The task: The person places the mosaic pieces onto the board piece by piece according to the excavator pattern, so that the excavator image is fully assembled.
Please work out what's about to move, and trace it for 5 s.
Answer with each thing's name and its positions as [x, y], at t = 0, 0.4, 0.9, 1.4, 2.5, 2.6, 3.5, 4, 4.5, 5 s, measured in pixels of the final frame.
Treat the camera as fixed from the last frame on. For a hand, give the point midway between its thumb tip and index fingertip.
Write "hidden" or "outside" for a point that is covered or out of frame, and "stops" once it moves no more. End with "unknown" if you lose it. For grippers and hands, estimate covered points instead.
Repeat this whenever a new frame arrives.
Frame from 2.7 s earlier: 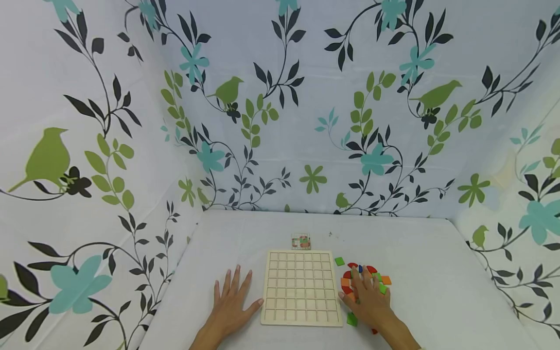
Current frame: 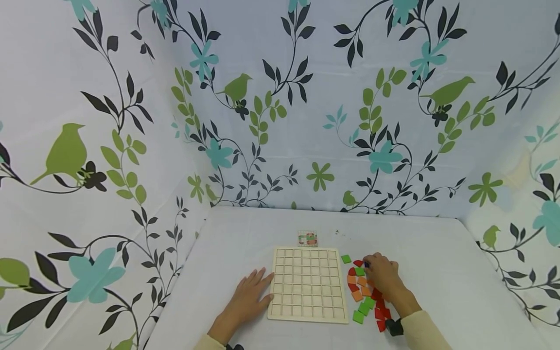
blue semicircle tile: [367, 263] [367, 260] [351, 254] [336, 262] [335, 271] stops
right hand: [358, 265] [358, 261] [344, 255] [328, 263] [327, 270] [327, 271] [328, 270] [328, 269] [347, 261] [340, 257]

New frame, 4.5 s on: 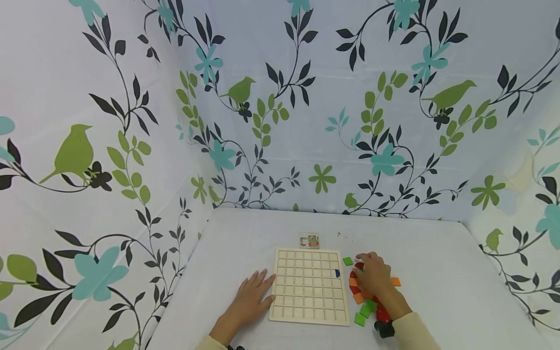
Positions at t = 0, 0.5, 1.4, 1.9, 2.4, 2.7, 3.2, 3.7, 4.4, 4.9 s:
green square tile: [348, 262] [349, 260] [358, 267] [343, 270] [337, 281] stops
right hand: [349, 263] [342, 259] [351, 266] [337, 270] [329, 282] [329, 283] [330, 283] [330, 284] [333, 285] [356, 275]

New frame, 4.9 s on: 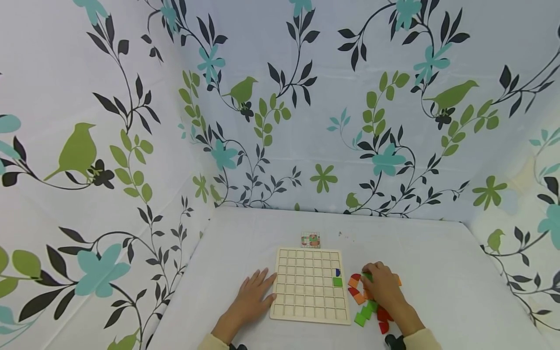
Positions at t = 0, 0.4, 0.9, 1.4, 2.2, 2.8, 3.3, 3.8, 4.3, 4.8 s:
red quarter-circle tile: [367, 270] [368, 267] [366, 264] [362, 265] [348, 268] [340, 290] stops
right hand: [357, 275] [359, 269] [357, 265] [354, 267] [340, 270] [331, 295] [331, 297] [331, 295] [330, 295] [346, 277]

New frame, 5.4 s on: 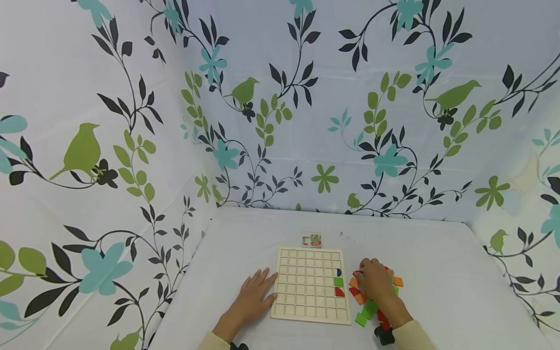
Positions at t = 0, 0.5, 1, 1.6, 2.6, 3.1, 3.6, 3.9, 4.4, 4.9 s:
red quarter-circle tile: [358, 273] [357, 271] [357, 270] [356, 268] [362, 270] [358, 270] [352, 276] [347, 291] [341, 302] [341, 302]
right hand: [353, 272] [349, 271] [350, 270] [347, 269] [352, 271] [349, 273] [343, 278] [338, 291] [332, 306] [332, 305]

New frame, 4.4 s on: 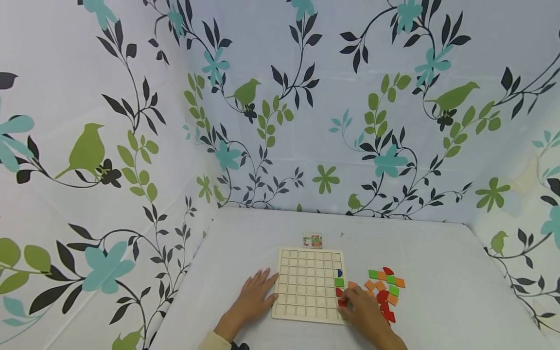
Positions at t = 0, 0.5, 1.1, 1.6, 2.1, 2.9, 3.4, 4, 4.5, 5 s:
red quarter-circle tile: [388, 271] [388, 271] [388, 271] [388, 271] [389, 270] [381, 258] [376, 255] [369, 254] [361, 255] [335, 254]
right hand: [333, 306] [333, 305] [334, 305] [346, 297] [384, 272] [378, 259] [374, 256] [363, 256] [354, 257] [328, 255]

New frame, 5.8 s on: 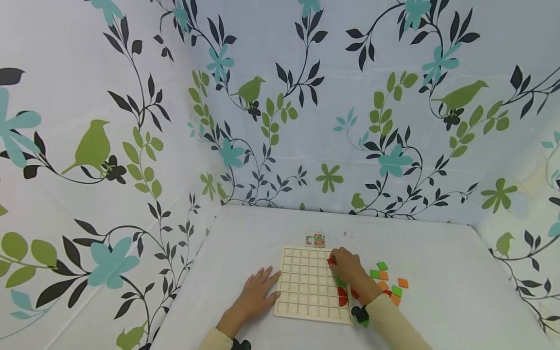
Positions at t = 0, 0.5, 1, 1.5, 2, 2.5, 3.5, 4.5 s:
green square tile: [382, 265] [382, 265] [382, 263] [382, 262] [371, 260] [358, 262] [332, 271] [332, 272]
right hand: [326, 263] [324, 265] [361, 257] [376, 261] [364, 259] [350, 261] [324, 272] [365, 270]

